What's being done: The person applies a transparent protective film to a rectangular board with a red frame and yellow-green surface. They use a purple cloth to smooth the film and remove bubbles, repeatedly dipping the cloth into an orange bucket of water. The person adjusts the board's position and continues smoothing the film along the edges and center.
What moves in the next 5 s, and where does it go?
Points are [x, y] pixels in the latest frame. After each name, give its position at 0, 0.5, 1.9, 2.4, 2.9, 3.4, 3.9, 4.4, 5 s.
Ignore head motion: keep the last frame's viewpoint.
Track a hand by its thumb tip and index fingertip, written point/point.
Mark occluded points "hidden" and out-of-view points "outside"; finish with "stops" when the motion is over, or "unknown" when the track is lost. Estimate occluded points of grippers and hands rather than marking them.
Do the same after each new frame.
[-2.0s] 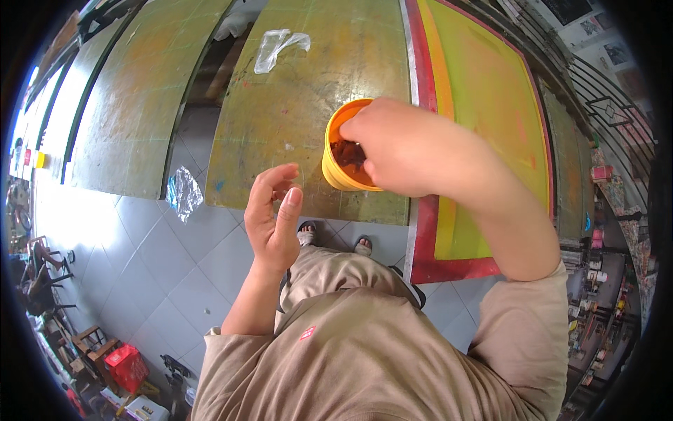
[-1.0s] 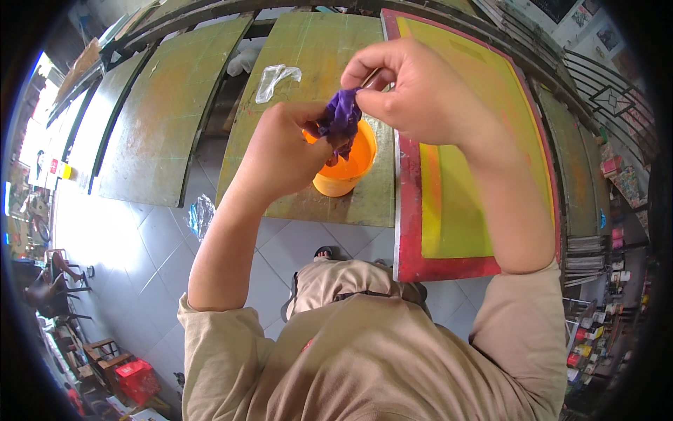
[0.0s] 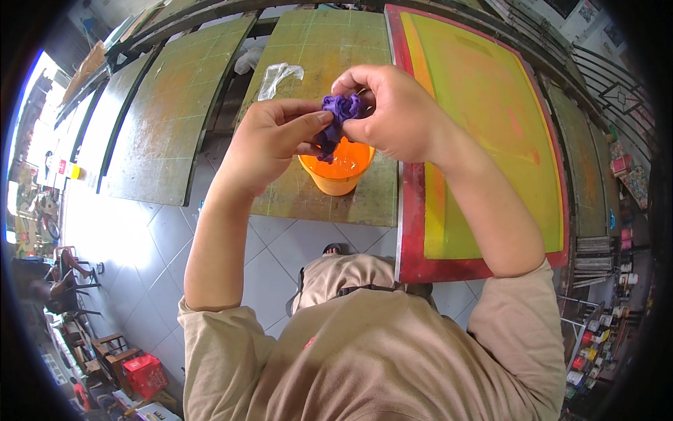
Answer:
purple cloth: [339, 118] [342, 129] [313, 109] [338, 125] [484, 179] [485, 221] [474, 224] stops
left hand: [325, 116]/[331, 115] [327, 125]/[331, 99] [284, 142]/[276, 118] [335, 169]/[318, 143] [418, 226]/[420, 208] [421, 245]/[423, 235] [427, 237]/[429, 230] [428, 235]/[424, 229] [432, 239]/[429, 239]
right hand: [344, 123]/[332, 98] [318, 107]/[307, 108] [296, 121]/[301, 120] [323, 140]/[311, 106] [487, 167]/[462, 154] [485, 213]/[472, 211] [472, 217]/[461, 216] stops

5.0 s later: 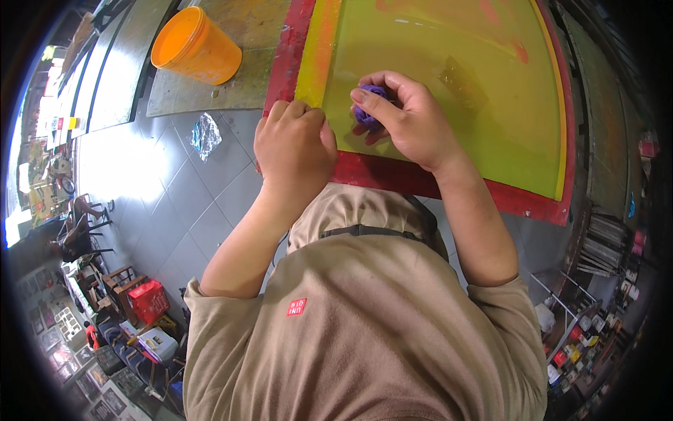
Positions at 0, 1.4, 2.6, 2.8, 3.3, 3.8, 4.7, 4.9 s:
purple cloth: [371, 106] [375, 106] [325, 96] [318, 101] [286, 105] [279, 104] [359, 135] [359, 136]
left hand: [323, 127]/[320, 126] [326, 130]/[321, 126] [261, 122]/[249, 115] [262, 126]/[253, 120] [270, 125]/[263, 124] [271, 124]/[264, 122] [300, 126]/[291, 116] [300, 128]/[290, 116]
right hand: [354, 92]/[354, 95] [362, 91]/[359, 92] [326, 92]/[301, 100] [323, 84]/[299, 96] [292, 83]/[273, 100] [287, 91]/[268, 99] [353, 126]/[335, 115] [354, 125]/[344, 123]

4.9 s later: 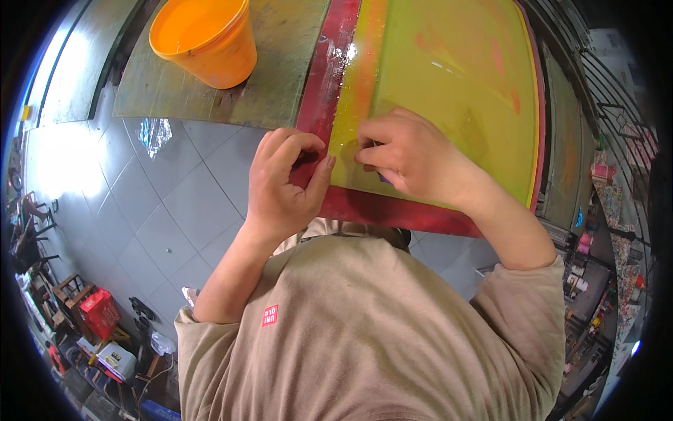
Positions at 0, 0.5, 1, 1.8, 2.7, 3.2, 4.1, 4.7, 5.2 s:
purple cloth: [385, 177] hidden hidden [384, 169] [349, 173] [367, 169] [348, 163] [336, 171] [327, 168]
left hand: [325, 161]/[320, 148] [325, 158]/[321, 147] [318, 155]/[319, 142] [339, 151]/[342, 149] [334, 154]/[339, 149] [335, 146]/[341, 141] [331, 140]/[338, 128] [344, 193]/[335, 171] [335, 184]/[316, 165]
right hand: [380, 164]/[372, 161] [371, 165]/[380, 165] [365, 153]/[360, 149] [385, 185]/[390, 161] [356, 184]/[367, 158] [373, 183]/[385, 159] [347, 180]/[358, 147] [361, 152]/[346, 130] [365, 160]/[355, 152]

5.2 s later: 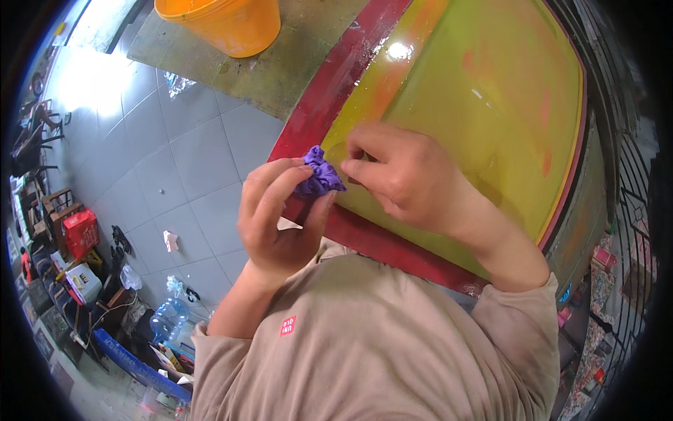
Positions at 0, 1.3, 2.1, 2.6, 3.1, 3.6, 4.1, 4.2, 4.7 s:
purple cloth: [319, 175] [296, 174] [308, 148] [299, 132] [324, 146] [282, 164] [320, 217] [336, 221] [405, 234]
left hand: [323, 193]/[305, 170] [306, 191]/[291, 167] [312, 174]/[308, 152] [298, 156]/[293, 140] [305, 166]/[300, 154] [260, 149]/[286, 111] [206, 58]/[259, 219] [240, 45]/[272, 223] [388, 2]/[324, 237]
right hand: [364, 178]/[355, 166] [353, 160]/[343, 149] [349, 143]/[347, 141] [354, 139]/[349, 137] [355, 136]/[349, 132] [353, 134]/[353, 131] [344, 133]/[342, 129] stops

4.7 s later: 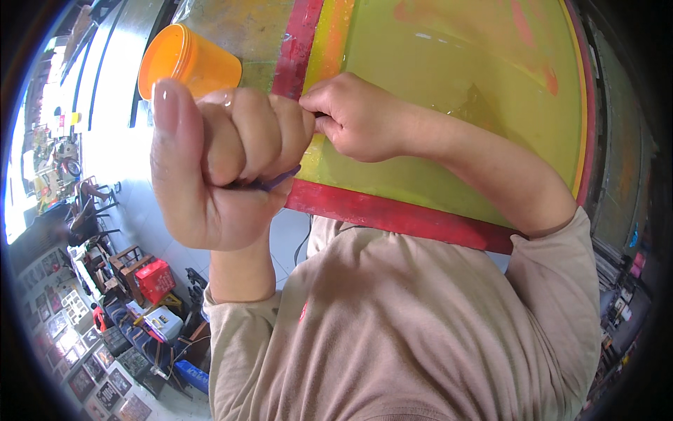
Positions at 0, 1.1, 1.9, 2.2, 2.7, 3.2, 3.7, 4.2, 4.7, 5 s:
purple cloth: [268, 180] [326, 155] [303, 150] [308, 151] [309, 151] [325, 148] [304, 145] [308, 150] [310, 124] [317, 126]
left hand: [142, 101]/[211, 193] [313, 167]/[318, 150] [297, 167]/[297, 151] [298, 174]/[301, 158] [301, 177]/[304, 163] [313, 161]/[320, 146] [288, 159]/[292, 144] [293, 165]/[298, 162] [308, 138]/[306, 122] [314, 143]/[314, 133]
right hand: [311, 127]/[310, 127] [325, 119]/[324, 118] [334, 130]/[318, 116] [317, 126]/[328, 115] [311, 120]/[331, 113] [309, 116]/[330, 114] [308, 115]/[332, 116] [310, 109]/[333, 112] [308, 101]/[326, 108] [310, 101]/[323, 108]

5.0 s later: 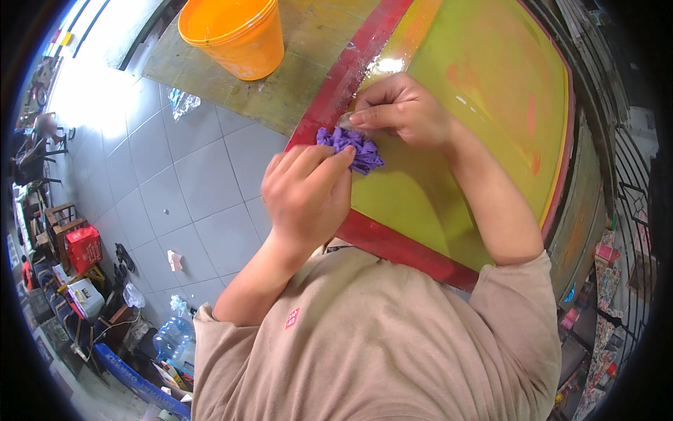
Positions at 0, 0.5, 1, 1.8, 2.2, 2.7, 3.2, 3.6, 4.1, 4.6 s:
purple cloth: [353, 148] [360, 145] [351, 142] [386, 183] [498, 245] [434, 292] [454, 290] [491, 307] [536, 278] [562, 257]
red-framed yellow-green screen: [489, 116] [489, 116] [489, 116] [489, 116] [488, 112] [474, 103] [486, 110] [505, 127] [539, 158] [509, 169]
left hand: [341, 162]/[351, 155] [340, 154]/[355, 145] [330, 153]/[347, 141] [349, 189]/[376, 162] [334, 141]/[335, 91] [405, 9]/outside [375, 2]/[364, 11] [420, 15]/[413, 33] [480, 141]/[479, 169] [444, 248]/[453, 249]
right hand: [354, 122]/[361, 133] [354, 120]/[367, 133] [356, 113]/[370, 129] [446, 123]/[406, 88] [507, 232]/[505, 222] [458, 287]/[450, 279] [478, 282]/[482, 270] [516, 301]/[519, 287] [568, 296]/[569, 283] [573, 244]/[568, 231]

